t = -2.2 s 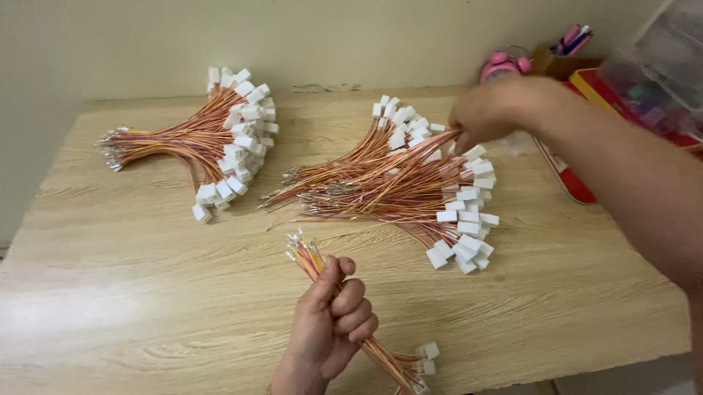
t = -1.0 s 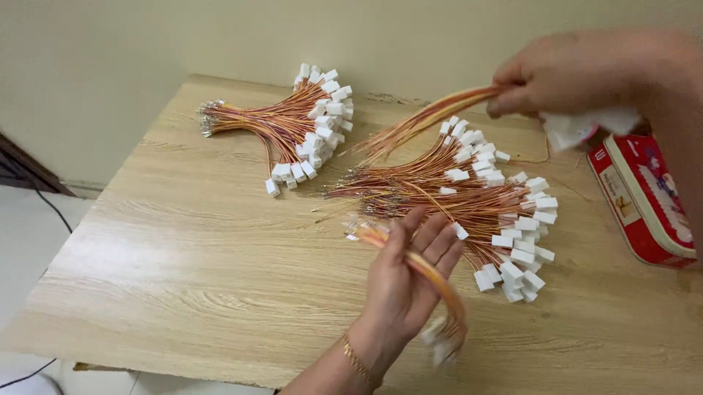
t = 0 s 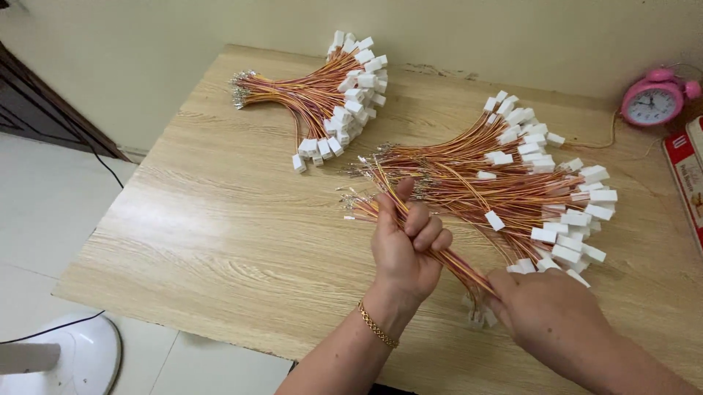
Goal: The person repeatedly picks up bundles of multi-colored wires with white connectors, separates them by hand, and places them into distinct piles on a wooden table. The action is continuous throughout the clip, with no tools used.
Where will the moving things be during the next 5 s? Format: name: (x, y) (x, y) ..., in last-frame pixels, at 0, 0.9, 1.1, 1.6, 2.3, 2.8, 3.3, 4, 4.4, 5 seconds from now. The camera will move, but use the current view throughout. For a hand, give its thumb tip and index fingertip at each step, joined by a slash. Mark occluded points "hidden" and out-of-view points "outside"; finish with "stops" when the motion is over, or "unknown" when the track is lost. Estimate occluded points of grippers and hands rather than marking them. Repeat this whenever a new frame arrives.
bundle of orange wires with white connectors: (423, 241) (489, 161) (486, 174) (457, 194) (424, 188) (402, 163) (402, 176) (426, 196) (411, 213) (393, 228)
left hand: (373, 193)/(405, 182) (533, 133)/(554, 146) (581, 163)/(585, 171) (533, 207)/(527, 159) (448, 136)/(461, 145) (398, 104)/(422, 112) (402, 113)/(424, 123) (445, 154)/(462, 171) (428, 209)/(430, 216) (363, 154)/(389, 155)
right hand: (486, 300)/(508, 293) (431, 263)/(424, 192) (430, 233)/(424, 220) (421, 233)/(417, 215) (403, 255)/(407, 207) (430, 252)/(429, 246) (427, 271)/(430, 267) (442, 245)/(454, 195) (446, 182)/(430, 119) (483, 195)/(480, 199)

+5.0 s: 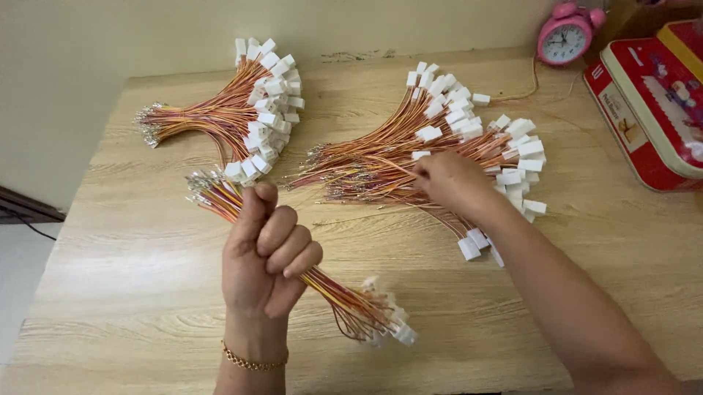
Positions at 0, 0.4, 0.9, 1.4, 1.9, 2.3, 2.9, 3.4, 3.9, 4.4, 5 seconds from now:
bundle of orange wires with white connectors: (294, 263) (308, 257) (319, 257) (334, 271) (341, 275) (340, 278) (337, 286) (334, 292) (341, 294) (333, 301) (342, 298)
thick bunch of orange wires with white connectors: hidden hidden (442, 161) (453, 167) (460, 167) (450, 153) (452, 163) (450, 172) (448, 159) (445, 147) (446, 132)
left hand: (244, 190)/(261, 190) (269, 194)/(285, 192) (286, 196)/(306, 193) (301, 206)/(326, 208) (310, 207)/(335, 209) (309, 210)/(332, 213) (302, 217)/(326, 220) (302, 222)/(326, 224) (309, 223)/(332, 226) (301, 229)/(324, 232) (314, 228)/(335, 230)
right hand: (416, 179)/(417, 183) (420, 125)/(421, 126) (477, 154)/(467, 140) (480, 166)/(467, 156) (473, 169)/(475, 162) (468, 151)/(487, 150) (482, 174)/(481, 165) (477, 184)/(481, 173) (464, 176)/(474, 176) (470, 169)/(483, 163) (472, 143)/(483, 144)

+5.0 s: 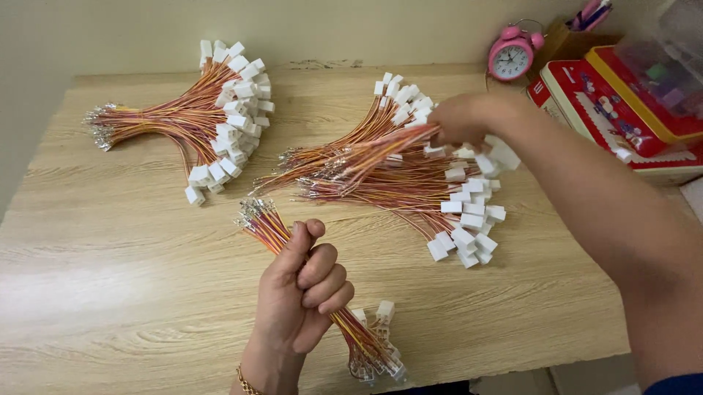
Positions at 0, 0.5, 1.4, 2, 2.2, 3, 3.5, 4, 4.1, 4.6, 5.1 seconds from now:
bundle of orange wires with white connectors: (324, 296) (323, 301) (313, 312) (336, 306) (328, 311) (328, 318) (329, 321) (357, 299) (372, 295) (377, 324) (330, 350)
thick bunch of orange wires with white connectors: (415, 136) (407, 111) (398, 113) (395, 71) (410, 47) (433, 116) (424, 50) (428, 70) (427, 111) (427, 266) (413, 175)
left hand: (294, 227)/(316, 228) (291, 231)/(314, 234) (284, 240)/(308, 243) (313, 234)/(340, 236) (301, 239)/(325, 239) (302, 248)/(327, 249) (300, 247)/(327, 248) (335, 235)/(367, 218) (350, 232)/(378, 220) (353, 245)/(386, 236) (300, 276)/(332, 258)
right hand: (439, 147)/(448, 149) (417, 131)/(445, 127) (413, 120)/(424, 124) (364, 90)/(406, 102) (409, 66)/(412, 75) (439, 121)/(448, 127) (431, 60)/(445, 72) (427, 93)/(438, 104) (436, 119)/(460, 139) (436, 285)/(437, 291) (394, 155)/(407, 177)

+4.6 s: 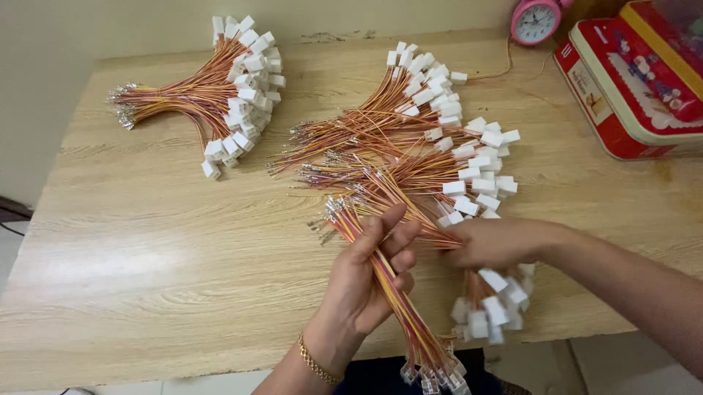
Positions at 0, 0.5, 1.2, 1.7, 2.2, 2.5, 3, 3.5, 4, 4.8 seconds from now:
bundle of orange wires with white connectors: (392, 294) (345, 316) (397, 219) (415, 185) (409, 189) (405, 194) (399, 197) (367, 187) (311, 225) (332, 226)
thick bunch of orange wires with white connectors: (445, 241) (429, 145) (453, 1) (436, 29) (458, 43) outside outside (495, 12) (535, 81) (464, 168)
left hand: (369, 217)/(401, 209) (316, 245)/(347, 228) (380, 139)/(404, 123) (422, 108)/(430, 114) (404, 106)/(404, 115) (386, 112)/(390, 120) (368, 120)/(378, 122) (341, 120)/(327, 109) (280, 153)/(289, 162) (333, 167)/(336, 114)
right hand: (453, 260)/(454, 267) (410, 125)/(423, 148) (419, 27)/(437, 44) (410, 59)/(457, 52) (442, 67)/(465, 83) (468, 25)/(471, 39) outside (460, 26)/(463, 49) (535, 14)/(514, 29) (449, 148)/(433, 127)

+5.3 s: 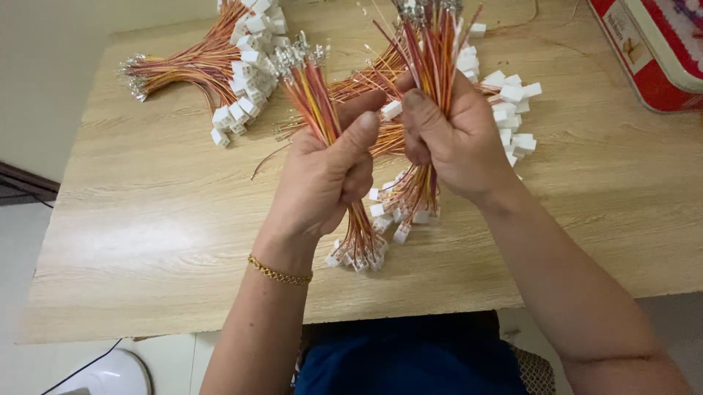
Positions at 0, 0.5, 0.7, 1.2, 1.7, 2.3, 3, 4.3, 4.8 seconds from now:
bundle of orange wires with white connectors: (343, 170) (333, 145) (332, 143) (320, 133) (314, 127) (302, 120) (317, 104) (329, 199) (350, 197)
thick bunch of orange wires with white connectors: (428, 126) (362, 103) (367, 113) (339, 94) (323, 82) (318, 98) hidden hidden hidden
left hand: (366, 121)/(382, 106) (367, 94)/(368, 99) (382, 74)/(364, 95) (308, 45)/(334, 65) (275, 31)/(301, 33) (260, 34)/(289, 44) (298, 26)/(323, 36) (309, 123)/(331, 130) (355, 147)/(368, 171)
right hand: (411, 96)/(395, 86) (353, 107)/(334, 88) (363, 103)/(340, 113) (353, 108)/(361, 38) (383, 174)/(399, 154) (397, 184)/(399, 162) (389, 198)/(397, 184) (355, 118)/(337, 93) (296, 120)/(315, 121)

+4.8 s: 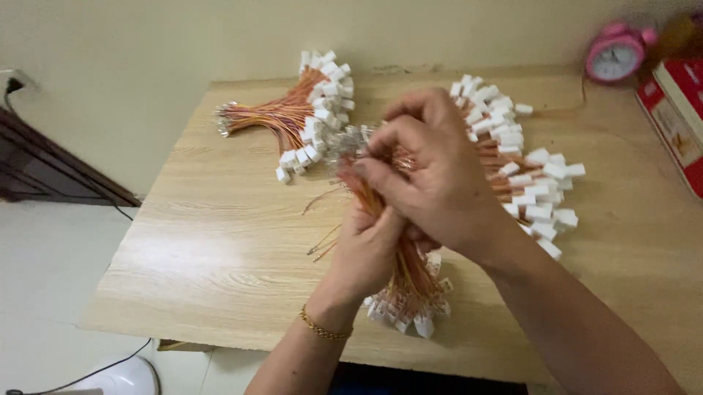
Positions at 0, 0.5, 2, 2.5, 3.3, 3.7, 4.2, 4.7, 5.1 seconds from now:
bundle of orange wires with white connectors: (393, 236) (286, 264) (376, 266) (475, 259) (414, 233) (393, 233) (380, 237) (332, 258) (319, 276)
thin wire strand with white connector: hidden hidden (485, 150) (500, 27) (402, 197) (413, 235) (401, 251) hidden hidden
left hand: (404, 193)/(413, 216) (214, 191)/(242, 189) (331, 185)/(351, 188) (422, 184)/(445, 186) (344, 175)/(384, 151) (339, 172)/(352, 174) (320, 190)/(367, 201) (287, 186)/(309, 157) (275, 206)/(312, 173)
right hand: (363, 165)/(378, 167) (515, 73)/(511, 56) (538, 157)/(537, 160) (563, 17)/outside (466, 244)/(445, 224) (469, 323)/(455, 297) (465, 356)/(446, 328) (489, 240)/(472, 212) (515, 174)/(489, 167)

